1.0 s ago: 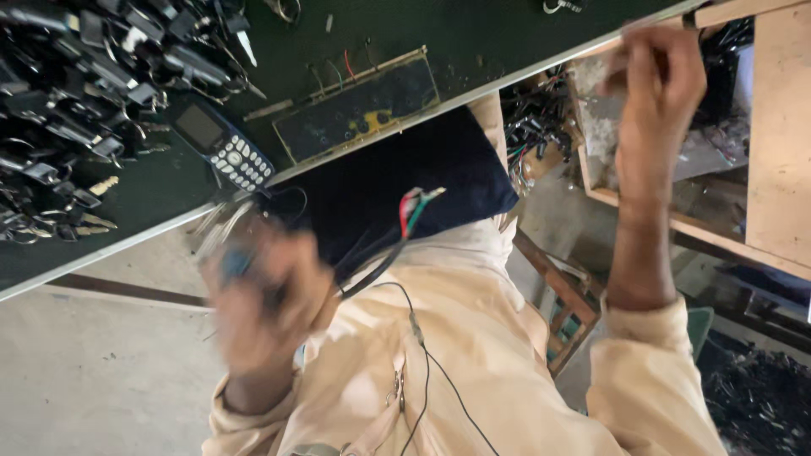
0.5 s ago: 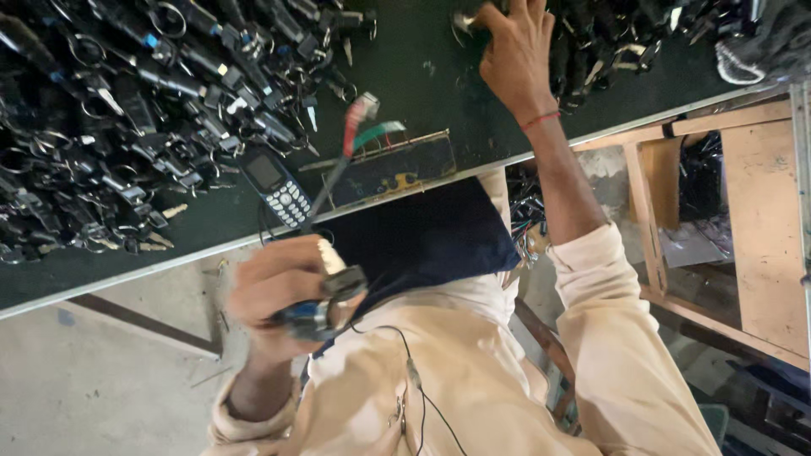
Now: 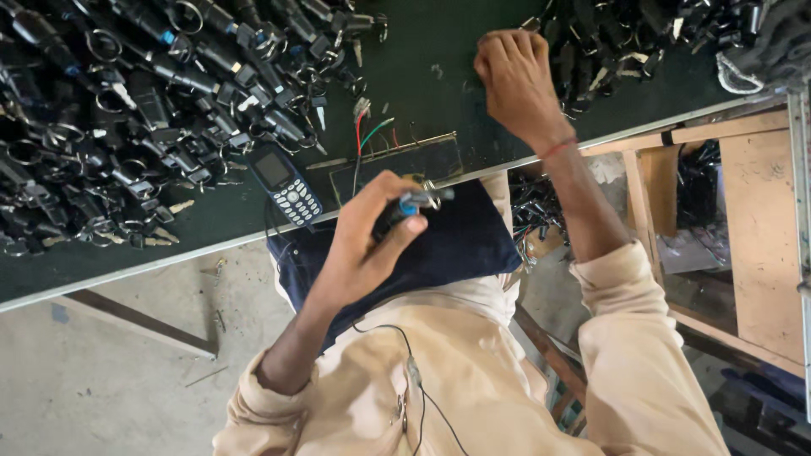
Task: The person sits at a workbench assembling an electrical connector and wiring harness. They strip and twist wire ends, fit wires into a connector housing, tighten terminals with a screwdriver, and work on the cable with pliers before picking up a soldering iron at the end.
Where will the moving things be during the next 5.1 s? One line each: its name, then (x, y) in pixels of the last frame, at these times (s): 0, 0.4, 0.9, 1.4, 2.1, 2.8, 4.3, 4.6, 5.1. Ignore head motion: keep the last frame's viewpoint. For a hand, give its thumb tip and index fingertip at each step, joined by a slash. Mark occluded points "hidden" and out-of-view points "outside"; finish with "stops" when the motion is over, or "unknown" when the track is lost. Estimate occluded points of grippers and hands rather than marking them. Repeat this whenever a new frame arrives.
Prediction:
blue-capped ignition switch with keys and wires: (400, 209) (398, 211) (428, 155) (502, 16) (481, 63) (457, 119) (424, 157) (415, 171) (413, 174)
black ignition switch with keys and wires: hidden hidden hidden (554, 36) (514, 75) (494, 127) (473, 163) (458, 182) (457, 191)
left hand: (422, 219)/(417, 195) (423, 220)/(420, 199) (442, 174)/(431, 147) (498, 40)/outside (475, 82)/(495, 41) (469, 131)/(470, 96) (442, 167)/(442, 146) (436, 184)/(429, 168) (424, 183)/(416, 174)
right hand: (483, 74)/(483, 64) (505, 80)/(484, 67) outside/(569, 16) (539, 6)/(539, 30) (527, 44)/(510, 34) (482, 103)/(484, 97) (473, 184)/(463, 157) (464, 198)/(455, 172) (455, 186)/(453, 132)

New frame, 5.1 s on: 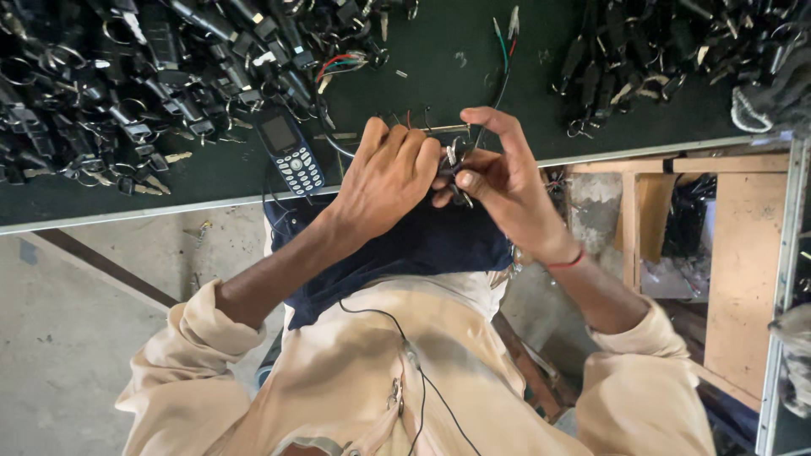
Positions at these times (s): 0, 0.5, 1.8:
blue-capped ignition switch with keys and wires: (418, 158) (422, 163) (393, 179)
black ignition switch with keys and wires: (461, 181) (458, 220) hidden
dark navy cloth: (412, 247) (412, 247) (409, 221)
left hand: (428, 170)/(421, 159) (429, 173)/(423, 167) (400, 195)/(396, 176)
right hand: (459, 176)/(466, 120) (454, 203)/(446, 152) (477, 228)/(477, 213)

